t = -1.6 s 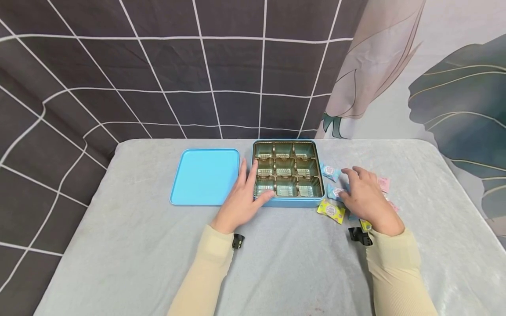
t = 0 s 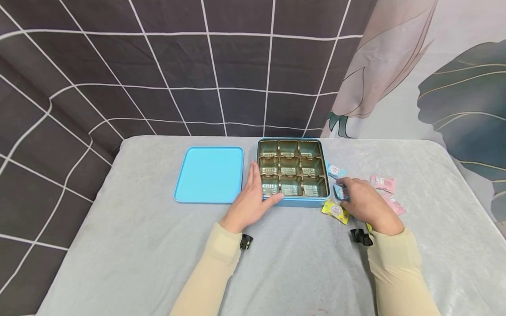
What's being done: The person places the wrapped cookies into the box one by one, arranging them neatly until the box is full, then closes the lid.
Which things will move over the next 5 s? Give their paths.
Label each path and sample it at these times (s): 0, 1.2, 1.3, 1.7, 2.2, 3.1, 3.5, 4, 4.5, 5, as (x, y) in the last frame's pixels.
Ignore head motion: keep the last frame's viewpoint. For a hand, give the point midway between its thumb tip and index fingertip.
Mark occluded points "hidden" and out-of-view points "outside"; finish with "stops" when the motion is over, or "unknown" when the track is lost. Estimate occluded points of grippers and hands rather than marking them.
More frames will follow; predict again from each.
light blue wrapped cookie: (342, 191) (341, 190) (341, 190) (340, 186) (341, 183) (336, 176) (334, 169) (330, 161) (325, 154) (318, 148)
right hand: (344, 193) (343, 191) (343, 190) (343, 187) (347, 182) (341, 175) (339, 167) (336, 158) (332, 153) (325, 147)

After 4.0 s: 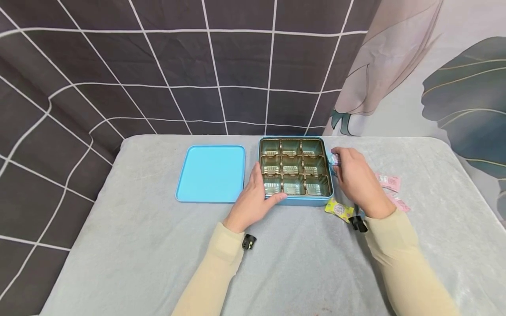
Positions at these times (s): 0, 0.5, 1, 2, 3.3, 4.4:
light blue wrapped cookie: (334, 160) (328, 153) (320, 147) (314, 144) (309, 148) (307, 150)
right hand: (339, 157) (335, 152) (328, 146) (320, 146) (316, 148) (315, 149)

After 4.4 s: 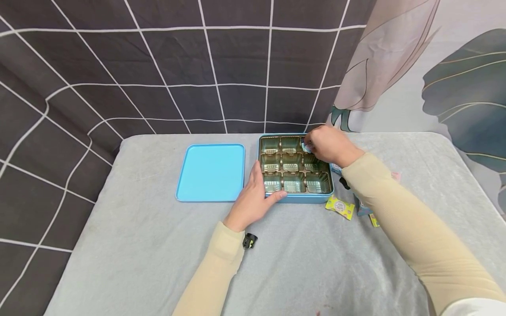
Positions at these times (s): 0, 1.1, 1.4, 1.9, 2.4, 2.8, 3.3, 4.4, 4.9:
right hand: (315, 146) (311, 150) (313, 151) (312, 148) (317, 143) (325, 140) (331, 140) (342, 151) (341, 156)

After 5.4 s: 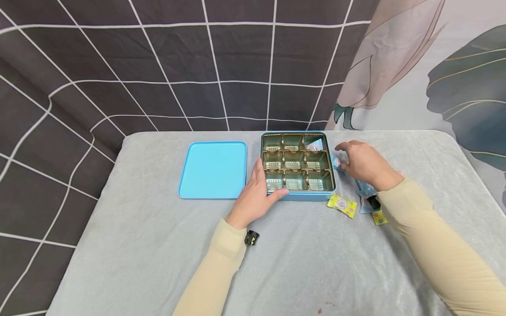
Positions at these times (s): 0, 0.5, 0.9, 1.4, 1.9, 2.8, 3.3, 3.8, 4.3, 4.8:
light blue wrapped cookie: (338, 162) (338, 162) (338, 162) (336, 162) (336, 162) (336, 162) (336, 160) (337, 158) (337, 154) (338, 149)

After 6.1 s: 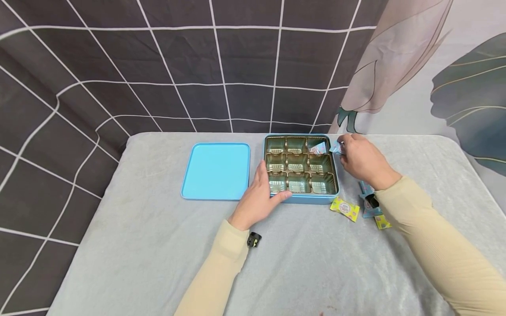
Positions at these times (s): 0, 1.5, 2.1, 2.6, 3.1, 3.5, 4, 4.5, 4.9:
light blue wrapped cookie: (337, 147) (326, 144) (322, 142) (319, 140) (316, 141) (313, 141) (309, 140) (306, 140) (303, 140)
right hand: (348, 147) (337, 143) (333, 141) (330, 140) (326, 140) (323, 140) (319, 139) (315, 139) (312, 138)

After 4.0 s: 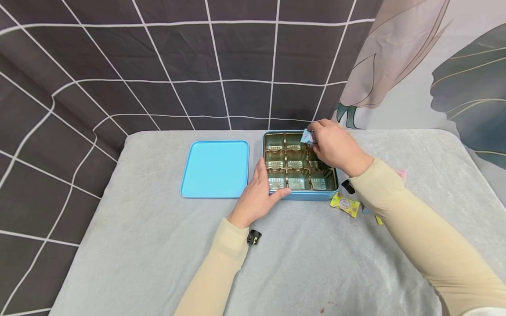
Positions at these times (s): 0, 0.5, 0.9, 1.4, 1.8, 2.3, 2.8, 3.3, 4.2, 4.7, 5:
light blue wrapped cookie: (308, 137) (304, 137) (301, 137) (298, 137) (296, 138) (294, 140) (292, 142) (291, 143) (290, 145) hidden hidden
right hand: (317, 136) (314, 136) (311, 135) (307, 134) (304, 135) (302, 136) (300, 137) (298, 141) (297, 145) stops

